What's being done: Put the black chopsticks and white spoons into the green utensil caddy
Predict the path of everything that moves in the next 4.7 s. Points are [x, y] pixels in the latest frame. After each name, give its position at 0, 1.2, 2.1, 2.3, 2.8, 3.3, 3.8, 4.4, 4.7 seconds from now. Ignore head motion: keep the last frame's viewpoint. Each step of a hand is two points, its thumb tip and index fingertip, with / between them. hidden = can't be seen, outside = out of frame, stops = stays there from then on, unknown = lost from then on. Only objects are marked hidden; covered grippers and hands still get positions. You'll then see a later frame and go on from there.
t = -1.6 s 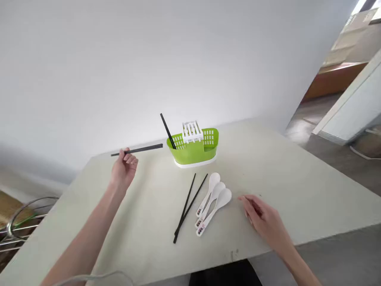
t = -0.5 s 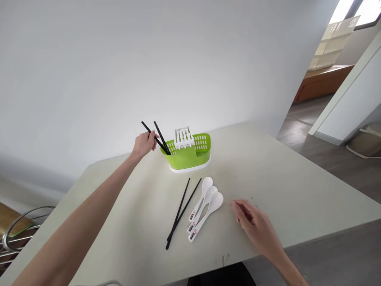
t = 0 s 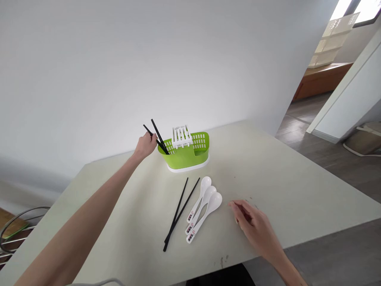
pair of black chopsticks: [178, 214] [178, 215] [164, 192] [165, 193] [165, 193] [162, 190] [149, 172] [133, 172] [135, 172]
left hand: [155, 135]/[156, 141] [185, 210]/[180, 202] [163, 193]/[163, 194] [163, 193]/[162, 195] [164, 193]/[161, 195] [161, 190]/[164, 191] [148, 178]/[150, 179] [141, 177]/[140, 178] [142, 178]/[142, 178]

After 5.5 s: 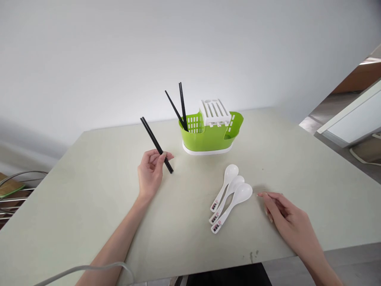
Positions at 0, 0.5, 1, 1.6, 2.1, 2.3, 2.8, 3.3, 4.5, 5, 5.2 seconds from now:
pair of black chopsticks: [157, 145] [157, 147] [189, 171] [188, 178] [189, 176] [196, 182] [198, 182] [132, 119] [174, 114] [176, 117] [176, 117]
left hand: [165, 153]/[162, 154] [165, 154]/[162, 155] [193, 172]/[188, 173] [186, 171]/[183, 173] [185, 170]/[183, 175] [184, 169]/[186, 176] [176, 163]/[177, 169] [109, 110]/[115, 118] [179, 110]/[172, 116] [177, 113]/[169, 120] [169, 123]/[167, 133]
right hand: [264, 197]/[259, 198] [263, 197]/[258, 198] [265, 197]/[259, 198] [199, 206]/[196, 198] [207, 200]/[206, 211] [219, 207]/[215, 212] [241, 211]/[230, 203] [272, 194]/[265, 190] [270, 196]/[261, 194] [267, 196]/[259, 195] [267, 196]/[259, 194]

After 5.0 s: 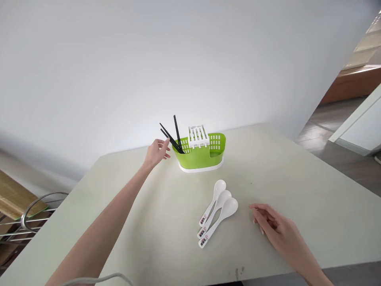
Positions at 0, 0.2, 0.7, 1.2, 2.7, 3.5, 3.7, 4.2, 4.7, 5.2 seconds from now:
left hand: [171, 139]/[166, 145] [166, 147]/[165, 155] [210, 186]/[205, 187] [215, 197]/[209, 190] [224, 226]/[223, 208] [224, 227]/[223, 209] [224, 228]/[223, 210] [224, 227]/[222, 210] [224, 224]/[221, 210] [224, 223]/[221, 210]
right hand: [254, 212]/[250, 211] [253, 212]/[250, 210] [253, 210]/[250, 209] [252, 209]/[251, 211] [253, 209]/[253, 210] [254, 211]/[255, 211] [254, 211]/[255, 211] [253, 212]/[254, 212] [236, 212]/[239, 211] [234, 208]/[238, 213]

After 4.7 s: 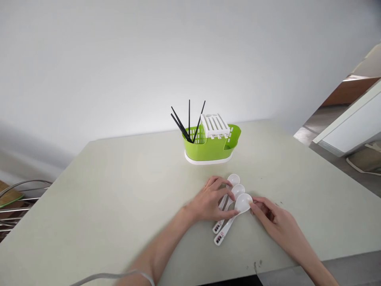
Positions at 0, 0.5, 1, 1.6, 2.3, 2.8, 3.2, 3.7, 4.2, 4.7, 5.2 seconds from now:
white plastic spoon: [233, 218] [235, 221] [238, 217] [241, 212] [223, 223] [214, 205] [195, 167] [167, 122] [181, 129] [183, 135] [189, 141]
left hand: [239, 216]/[235, 203] [239, 216]/[235, 203] [241, 215]/[235, 205] [239, 204]/[235, 199] [237, 206]/[225, 212] [232, 187]/[218, 200] [191, 151]/[196, 159] [156, 112]/[160, 126] [174, 121]/[173, 129] [180, 135]/[179, 136] [179, 147]/[178, 145]
right hand: [251, 205]/[250, 203] [249, 201]/[249, 206] [254, 199]/[253, 205] [262, 198]/[261, 206] [244, 205]/[242, 214] [245, 206]/[241, 212] [242, 209]/[240, 221] [243, 210]/[239, 223] [241, 209]/[240, 225] [239, 210]/[238, 224] [239, 209]/[237, 224]

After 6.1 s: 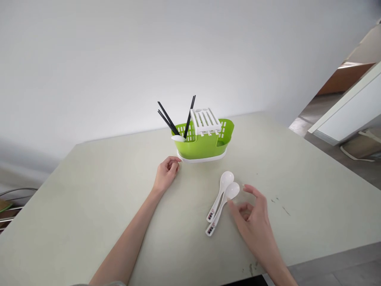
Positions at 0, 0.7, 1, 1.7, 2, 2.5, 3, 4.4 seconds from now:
white plastic spoon: [223, 207] [223, 232] [223, 228] [184, 130] [184, 140] [185, 143] [187, 140] [187, 140]
white plastic spoon: [220, 195] [220, 195] [220, 195] [220, 195] [220, 195] [220, 195] [220, 195] [220, 216]
right hand: [232, 200]/[244, 187] [227, 201]/[229, 200] [232, 194]/[231, 193] [189, 121]/[186, 130] [186, 134]/[186, 143] [185, 145]/[182, 147] [231, 167]/[229, 166] [206, 183]/[224, 193]

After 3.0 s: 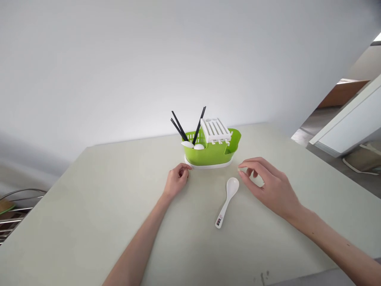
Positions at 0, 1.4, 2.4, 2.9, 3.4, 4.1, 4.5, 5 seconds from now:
white plastic spoon: [227, 202] [231, 221] [244, 244] [162, 132] [177, 129] [185, 136] [180, 139] [179, 139]
left hand: [187, 172]/[191, 171] [187, 173]/[192, 172] [265, 224]/[245, 234] [153, 119]/[157, 130] [181, 123]/[174, 125] [186, 138]/[187, 137] [175, 141]/[180, 132] [176, 165]/[169, 158]
right hand: [243, 173]/[240, 172] [218, 188]/[234, 198] [244, 207]/[255, 225] [270, 203]/[257, 206] [260, 207]/[251, 210] stops

